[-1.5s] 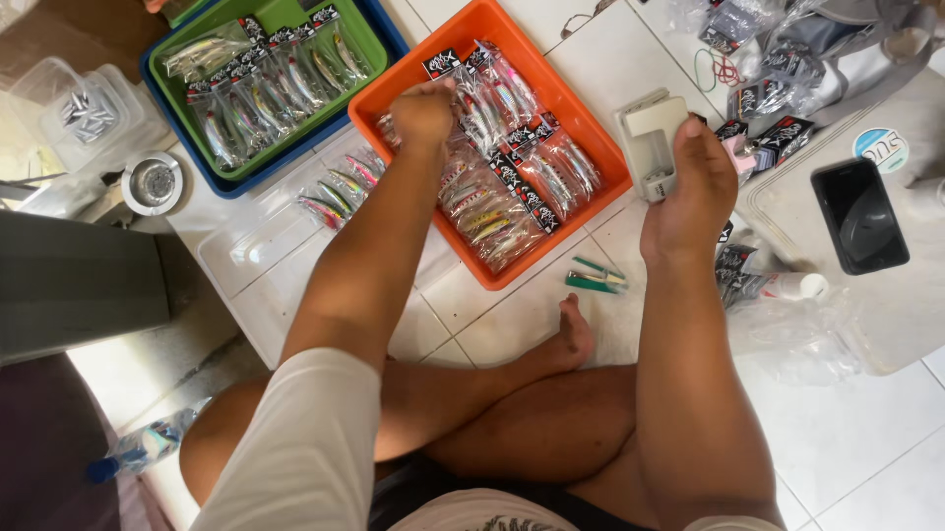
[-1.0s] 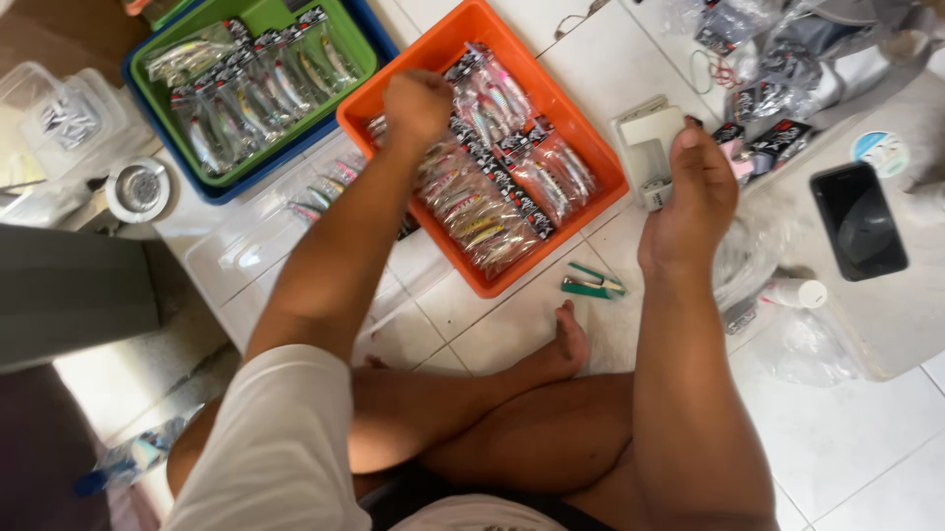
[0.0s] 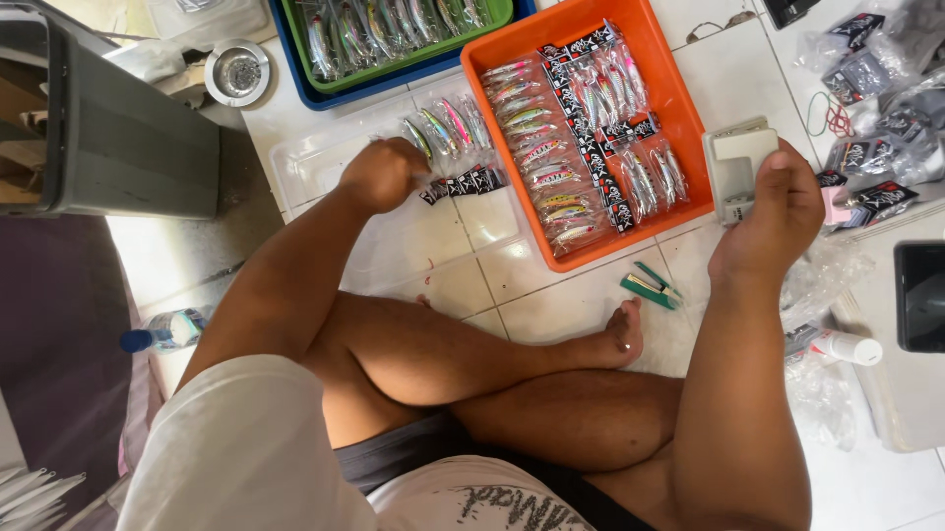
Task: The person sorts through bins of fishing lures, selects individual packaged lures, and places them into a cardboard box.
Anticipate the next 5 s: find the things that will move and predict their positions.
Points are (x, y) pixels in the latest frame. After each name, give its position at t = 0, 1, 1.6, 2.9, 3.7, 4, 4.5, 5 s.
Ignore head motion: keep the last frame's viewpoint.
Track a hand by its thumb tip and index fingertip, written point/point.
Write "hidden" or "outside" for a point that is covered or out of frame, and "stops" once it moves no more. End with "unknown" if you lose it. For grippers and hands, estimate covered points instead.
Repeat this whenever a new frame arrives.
beige handheld punch tool: (738, 168) (664, 179) (658, 186) (656, 191) (679, 172) (762, 164) (804, 169) (820, 170)
packaged teal-backed lure: (419, 183) (568, 213) (582, 223) (594, 228) (595, 209) (563, 181) (592, 115) (656, 157)
left hand: (417, 181)/(427, 187) (580, 170)/(585, 179) (582, 178)/(597, 193) (590, 186)/(605, 203) (583, 195)/(597, 173) (575, 184)/(583, 145) (592, 73)/(562, 85) (647, 136)/(646, 138)
right hand: (777, 156)/(773, 146) (672, 186)/(674, 154) (660, 187)/(663, 159) (658, 183)/(658, 161) (708, 158)/(703, 147) (815, 152)/(786, 166) (863, 160)/(840, 144) (884, 164)/(856, 147)

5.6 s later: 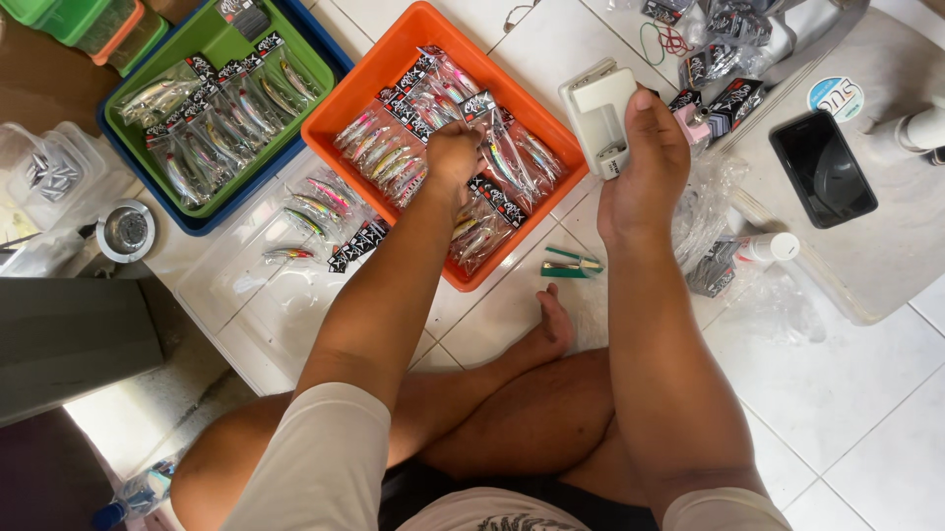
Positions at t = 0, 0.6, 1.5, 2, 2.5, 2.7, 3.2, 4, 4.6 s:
beige handheld punch tool: (601, 117) (602, 116) (603, 115) (606, 119) (571, 131) (550, 140) (554, 136) (470, 185) (472, 190)
packaged red-headed lure: (288, 254) (288, 254) (288, 254) (288, 254) (288, 254) (298, 251) (268, 236) (424, 249) (433, 245)
left hand: (480, 129)/(481, 136) (490, 128)/(492, 127) (492, 141)/(498, 142) (471, 143)/(463, 154) (282, 284)/(283, 251) (307, 282)/(307, 254) (248, 274)/(254, 258) (428, 240)/(431, 211) (428, 229)/(442, 225)
right hand: (643, 95)/(622, 91) (644, 96)/(627, 84) (646, 96)/(632, 80) (645, 99)/(640, 82) (602, 102)/(587, 109) (574, 114)/(568, 127) (581, 110)/(571, 111) (481, 178)/(474, 145) (483, 188)/(476, 157)

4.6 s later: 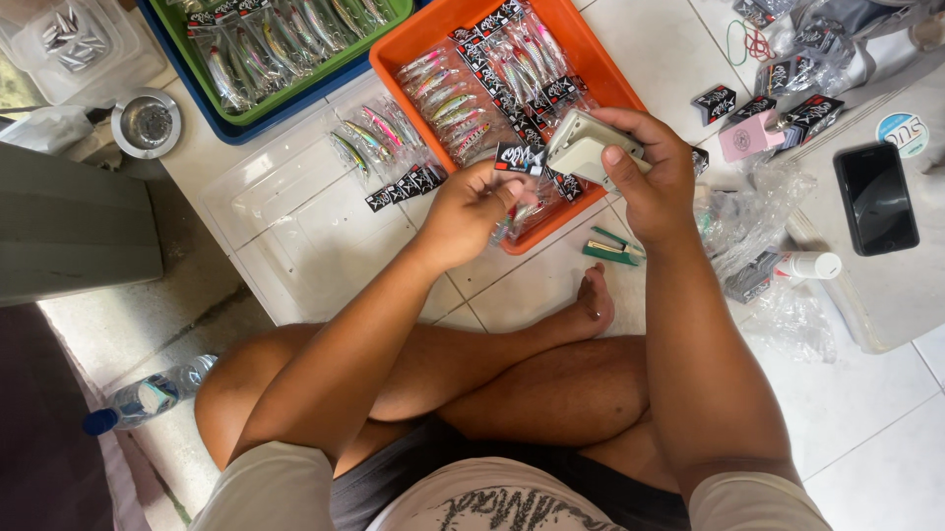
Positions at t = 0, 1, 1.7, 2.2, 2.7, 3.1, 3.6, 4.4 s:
beige handheld punch tool: (589, 149) (585, 152) (575, 157) (559, 165) (558, 168) (559, 167) (594, 144) (722, 104)
packaged red-headed lure: (514, 202) (506, 224) (502, 215) (509, 221) (516, 226) (516, 226) (519, 210) (501, 40)
left hand: (517, 184)/(531, 182) (524, 184)/(542, 187) (509, 170)/(519, 189) (503, 177)/(525, 201) (507, 182)/(532, 208) (509, 182)/(533, 208) (510, 187)/(532, 193) (487, 19)/(496, 23)
right hand: (609, 148)/(597, 116) (599, 153)/(592, 120) (581, 159)/(576, 126) (564, 159)/(560, 135) (560, 157)/(559, 141) (561, 156)/(558, 141) (616, 121)/(607, 113) (774, 82)/(752, 74)

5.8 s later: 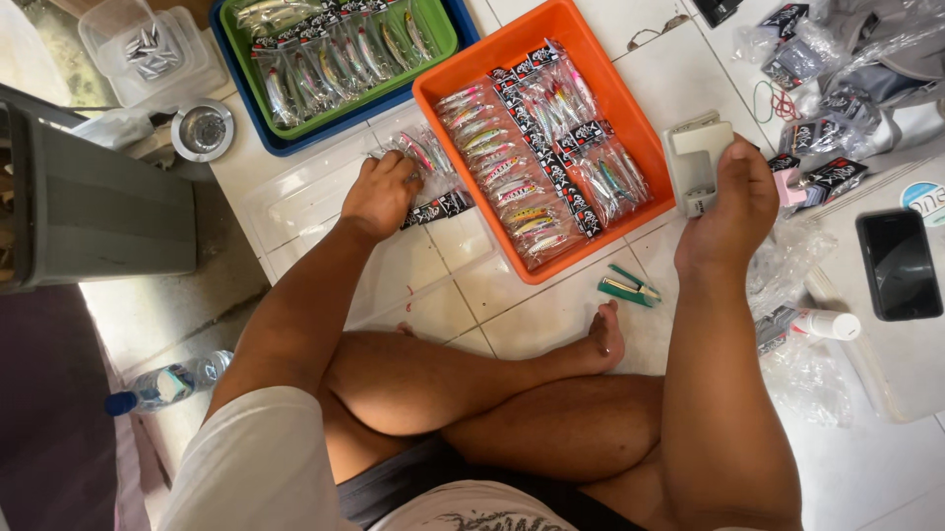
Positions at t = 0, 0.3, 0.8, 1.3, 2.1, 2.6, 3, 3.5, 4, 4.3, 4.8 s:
beige handheld punch tool: (698, 162) (701, 160) (695, 163) (655, 170) (596, 182) (580, 196) (582, 197) (572, 207) (565, 208) (565, 210) (557, 212)
packaged green and blue lure: (381, 155) (380, 159) (394, 176) (465, 211) (484, 260) (487, 263) (490, 254) (509, 221) (510, 217) (512, 216) (513, 246)
left hand: (404, 195)/(416, 189) (398, 200)/(411, 194) (398, 163)/(404, 157) (460, 173)/(458, 137) (488, 206)/(499, 203) (506, 210)/(528, 199) (500, 200)/(517, 207) (510, 204)/(524, 222) (503, 201)/(514, 211) (509, 203)/(521, 216) (512, 216)/(537, 212)
right hand: (738, 148)/(731, 143) (743, 146)/(733, 143) (738, 148)/(726, 141) (693, 155)/(679, 139) (624, 175)/(618, 152) (598, 196)/(597, 168) (596, 196)/(593, 172) (574, 205)/(573, 182) (566, 206)/(566, 183) (564, 207)/(565, 185) (563, 203)/(560, 189)

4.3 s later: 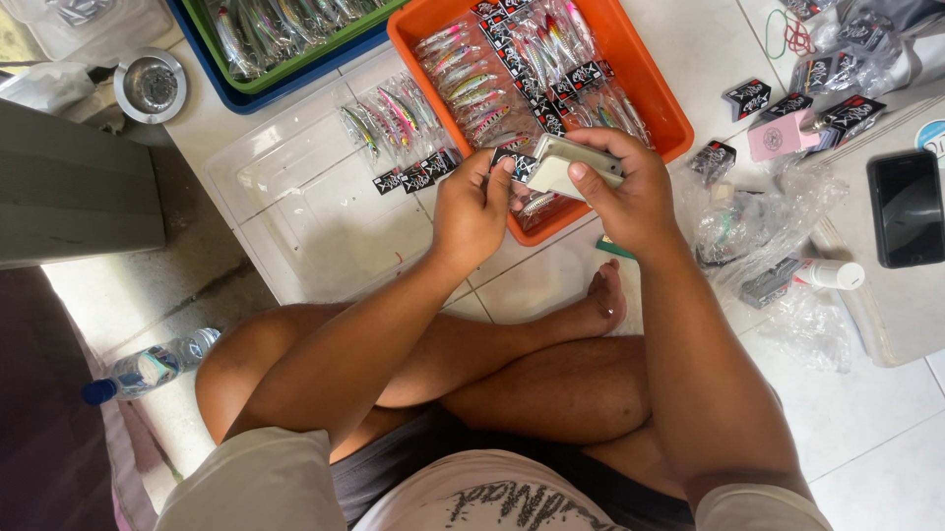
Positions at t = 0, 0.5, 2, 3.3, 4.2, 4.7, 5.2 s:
beige handheld punch tool: (569, 167) (559, 169) (561, 174) (842, 99) (818, 96) (725, 103) (721, 103)
packaged green and blue lure: (512, 177) (512, 211) (524, 220) (629, 106) (629, 133) hidden hidden
left hand: (505, 161)/(519, 174) (508, 175)/(535, 169) (507, 179)/(534, 172) (599, 75)/(598, 79) (409, 104)/(411, 99) (384, 203)/(385, 155) (342, 129)/(347, 132)
right hand: (569, 164)/(568, 138) (566, 159)/(562, 143) (559, 166)/(559, 149) (919, 96)/(887, 69) (888, 90)/(863, 60) (773, 92)/(766, 75) (769, 90)/(755, 83)

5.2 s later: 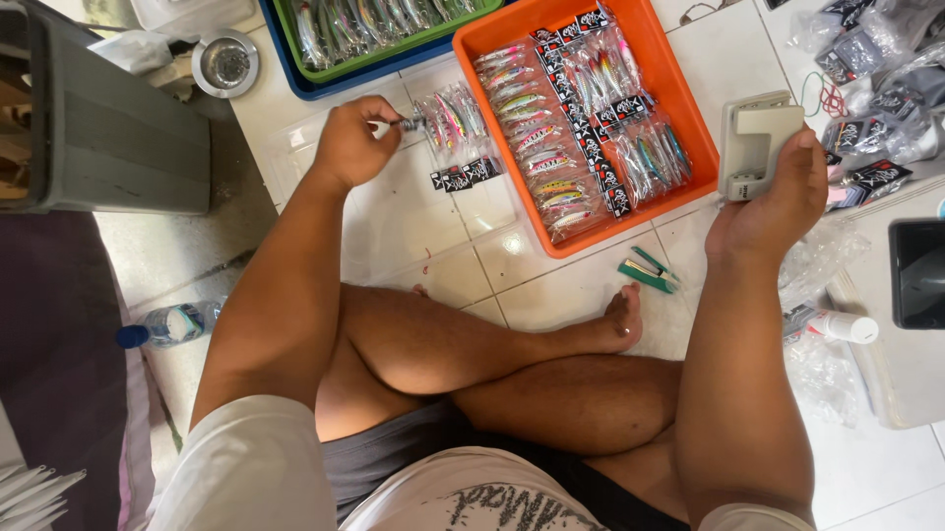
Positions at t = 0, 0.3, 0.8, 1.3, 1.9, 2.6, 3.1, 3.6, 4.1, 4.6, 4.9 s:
beige handheld punch tool: (758, 145) (746, 142) (718, 146) (641, 163) (618, 178) (615, 181) (614, 182) (617, 185) (823, 146) (874, 153) (872, 155)
packaged green and yellow lure: (415, 125) (444, 139) (516, 177) (531, 214) (545, 227) (560, 231) (564, 231) (566, 231) (546, 203) (627, 132) (639, 147)
left hand: (398, 125)/(402, 128) (429, 100)/(423, 93) (514, 135)/(542, 102) (546, 159)/(562, 151) (552, 171)/(566, 192) (562, 177)/(575, 210) (561, 178)/(577, 207) (569, 185)/(580, 208) (551, 172)/(556, 176) (627, 97)/(623, 108) (641, 115)/(643, 127)
right hand: (805, 137)/(792, 130) (792, 133)/(786, 114) (771, 138)/(754, 119) (659, 164)/(660, 133) (619, 180)/(620, 154) (617, 177)/(616, 156) (616, 176)/(616, 158) (621, 168)/(619, 159) (888, 141)/(863, 121) outside/(915, 131) outside/(914, 135)

